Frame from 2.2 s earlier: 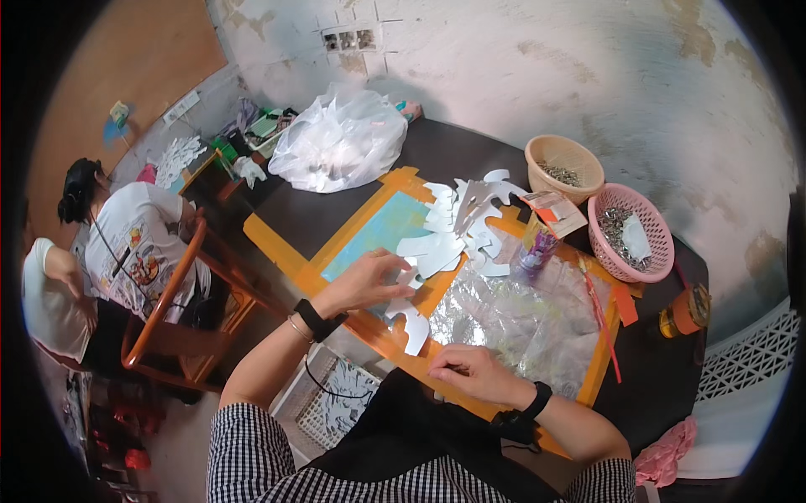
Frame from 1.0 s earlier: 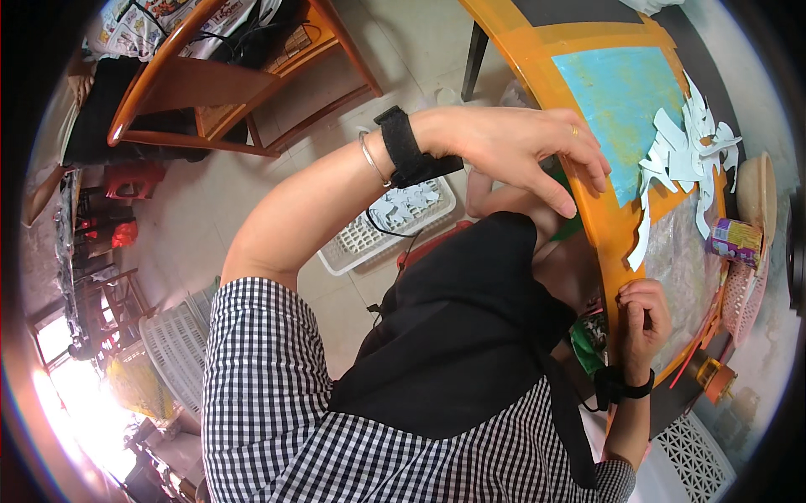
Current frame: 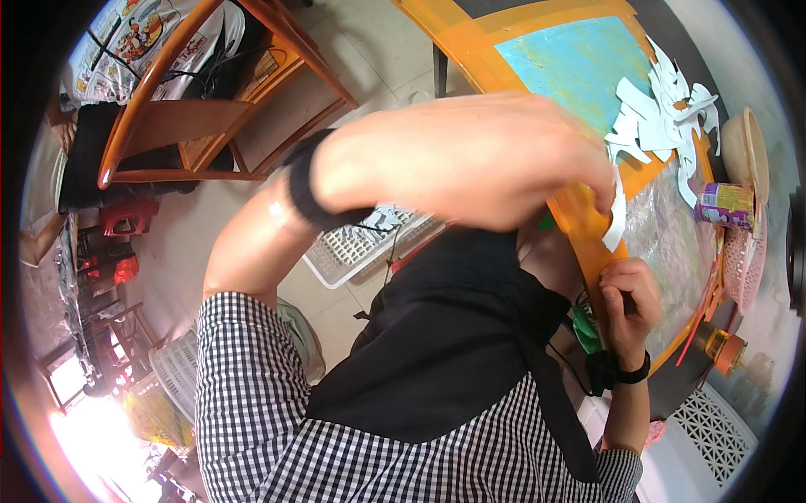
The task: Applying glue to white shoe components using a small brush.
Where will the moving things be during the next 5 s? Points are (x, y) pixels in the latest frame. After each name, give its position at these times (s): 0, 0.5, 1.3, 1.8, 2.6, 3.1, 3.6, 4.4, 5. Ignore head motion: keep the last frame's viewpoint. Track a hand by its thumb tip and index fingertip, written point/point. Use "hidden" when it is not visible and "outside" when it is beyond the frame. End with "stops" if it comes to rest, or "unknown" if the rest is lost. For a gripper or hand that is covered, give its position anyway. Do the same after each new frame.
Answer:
white scalloped shoe component: (618, 211) (618, 211) (618, 211) (618, 211) (603, 190) (644, 169) (622, 230) (640, 284) (640, 284)
left hand: (551, 199)/(597, 204) (656, 257)/(674, 267) (676, 324)/(685, 328) (664, 299)/(672, 315) (605, 168)/(608, 133) (628, 203)/(618, 182) (631, 231)/(624, 215) (642, 195)/(666, 184) (666, 164)/(674, 160)
right hand: (605, 283)/(610, 285) (599, 280)/(606, 281) (596, 288)/(602, 287) (591, 284)/(597, 284) (588, 286)/(594, 282) (601, 278)/(623, 236) (615, 271)/(634, 236) (655, 322)/(664, 299) (652, 308)/(654, 284)

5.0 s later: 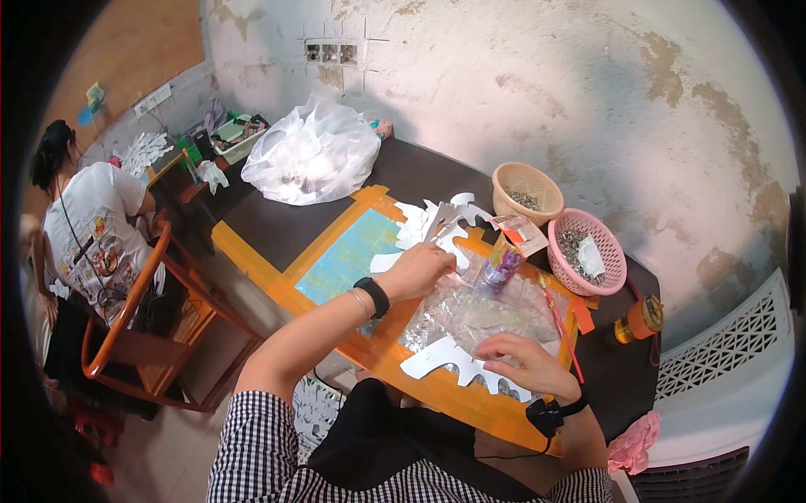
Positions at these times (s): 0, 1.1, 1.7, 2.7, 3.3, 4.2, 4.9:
white scalloped shoe component: (438, 231) (491, 310) (492, 323) stops
white scalloped shoe component: hidden (418, 309) (407, 310) (392, 296) (363, 307) stops
white scalloped shoe component: hidden (413, 253) (413, 253) (413, 253) (413, 253) (397, 235) (338, 255)
left hand: (446, 276)/(452, 268) (464, 304)/(459, 279) (420, 322)/(409, 297) (345, 257)/(356, 258) (346, 271)/(355, 249) (345, 225)/(352, 231) (406, 224)/(399, 209)
right hand: (488, 371)/(479, 357) (539, 324)/(543, 313) (532, 341)/(538, 338) stops

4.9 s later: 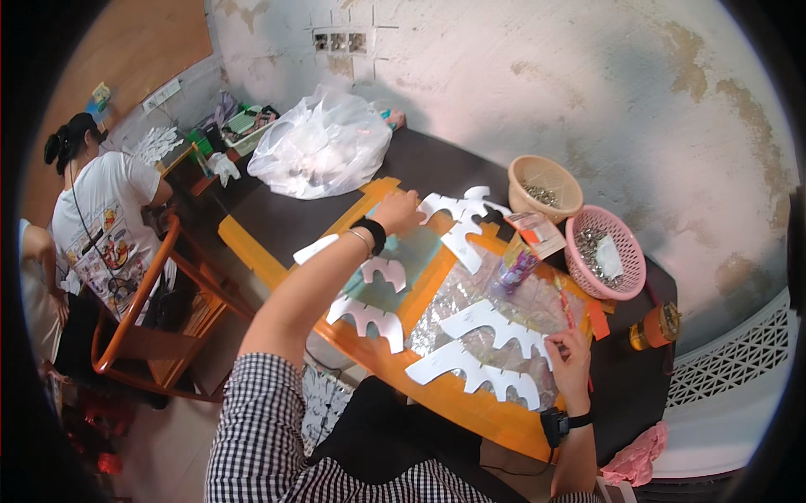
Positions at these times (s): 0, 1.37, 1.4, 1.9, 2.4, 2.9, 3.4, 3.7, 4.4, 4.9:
white scalloped shoe component: (451, 205) (388, 220) (379, 211) stops
white scalloped shoe component: (465, 228) (465, 228) (465, 228) (463, 223) (463, 228) (423, 191) stops
purple and yellow glue can: (515, 268) (515, 268) (515, 268) (515, 268) (515, 268) (515, 268) (515, 268) (515, 268) (520, 256) (524, 248)
orange and white card packet: (536, 233) (536, 233) (536, 233) (536, 233) (536, 233) (536, 233) (536, 233) (536, 233) (539, 223) (620, 291)
left hand: (420, 219)/(413, 203) (391, 227)/(399, 209) (408, 230)/(418, 212) (456, 253)/(461, 240) (463, 238)/(464, 233) (447, 271)/(458, 254) (470, 316)/(480, 307) (466, 306)/(476, 287) (522, 285)/(517, 242) (522, 287)/(515, 245)
right hand: (548, 345)/(551, 343) (550, 346)/(554, 345) (549, 346)/(553, 344) (551, 344)/(553, 342) (551, 346)/(555, 343) (552, 344)/(555, 342) (537, 348)/(544, 335) (566, 336)/(571, 324) (531, 252)/(565, 205) (609, 329)/(642, 280)

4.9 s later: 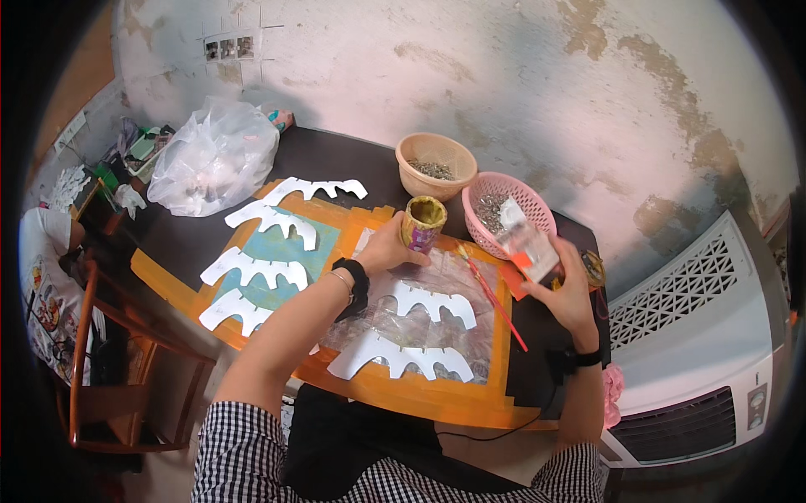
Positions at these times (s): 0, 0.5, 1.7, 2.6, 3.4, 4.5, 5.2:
orange and white card packet: (529, 250) (529, 298) (526, 291) stops
red-handled glue brush: (494, 299) (494, 299) (490, 262) (530, 239) (460, 195) (521, 215) (528, 136)
left hand: (428, 264)/(414, 224) (412, 270)/(419, 224) (379, 346)/(387, 317) (460, 336)/(454, 300) (428, 338)/(422, 296) (387, 321)/(390, 296) (396, 391)/(391, 354)
right hand: (526, 288)/(552, 235) (527, 330)/(547, 287) (515, 260)/(510, 253) (609, 239)/(591, 229) (483, 177)/(474, 180) (579, 197)/(565, 201) (610, 166)/(593, 160)

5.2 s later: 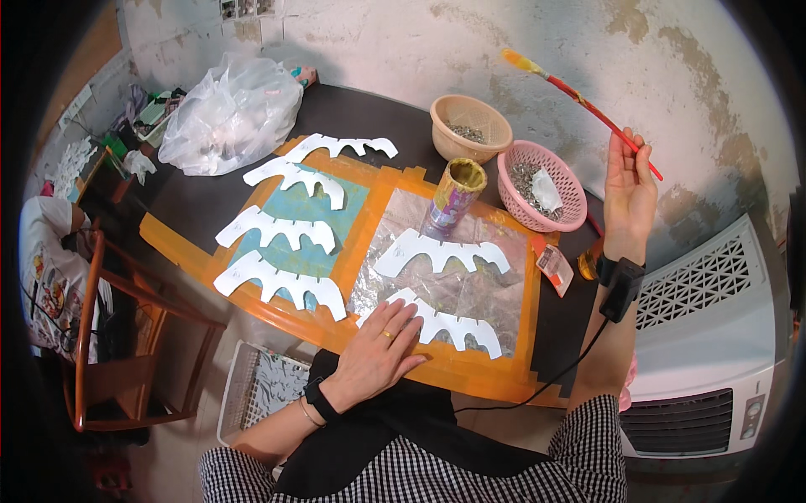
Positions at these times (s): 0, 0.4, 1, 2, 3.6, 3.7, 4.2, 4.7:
red-handled glue brush: (587, 107) (510, 269) (494, 293) (501, 285) (505, 301) (514, 299) (498, 306) (503, 311)
left hand: (421, 360)/(419, 322) (423, 356)/(419, 318) (419, 354)/(419, 324) (417, 353)/(420, 327) (410, 348)/(415, 326) stops
right hand: (650, 149)/(634, 140) (572, 253)/(555, 255) (549, 272)/(533, 275) (560, 264)/(544, 268) (567, 287)/(554, 287) (572, 289)/(559, 288) (560, 299)/(547, 298) (565, 302)/(553, 302)

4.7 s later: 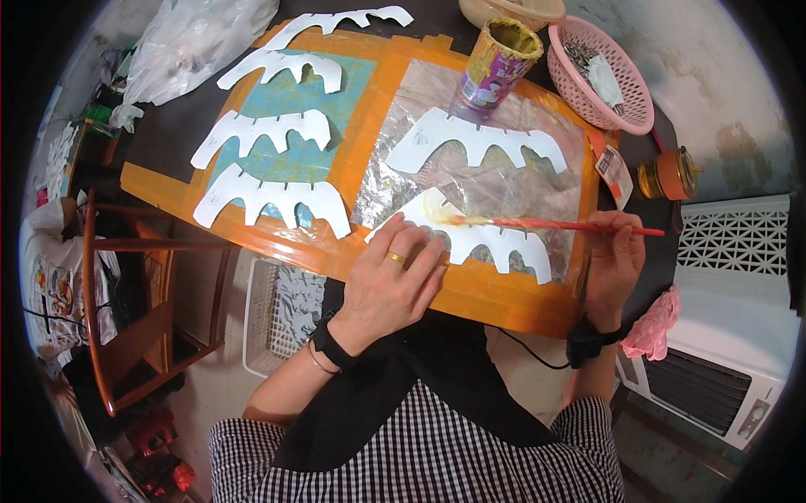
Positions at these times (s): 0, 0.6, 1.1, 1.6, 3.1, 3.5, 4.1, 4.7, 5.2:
red-handled glue brush: (554, 225) (575, 237) (571, 225) (583, 236) (574, 261) (581, 268) (596, 277) (635, 52) (634, 46)
right hand: (630, 228)/(615, 224) (647, 234)/(631, 234) (639, 231)/(626, 227) (658, 240)/(643, 239) (633, 283)/(626, 280) (638, 290)/(632, 288) (651, 303)/(643, 299) (679, 59)/(662, 49) (687, 50)/(669, 43)

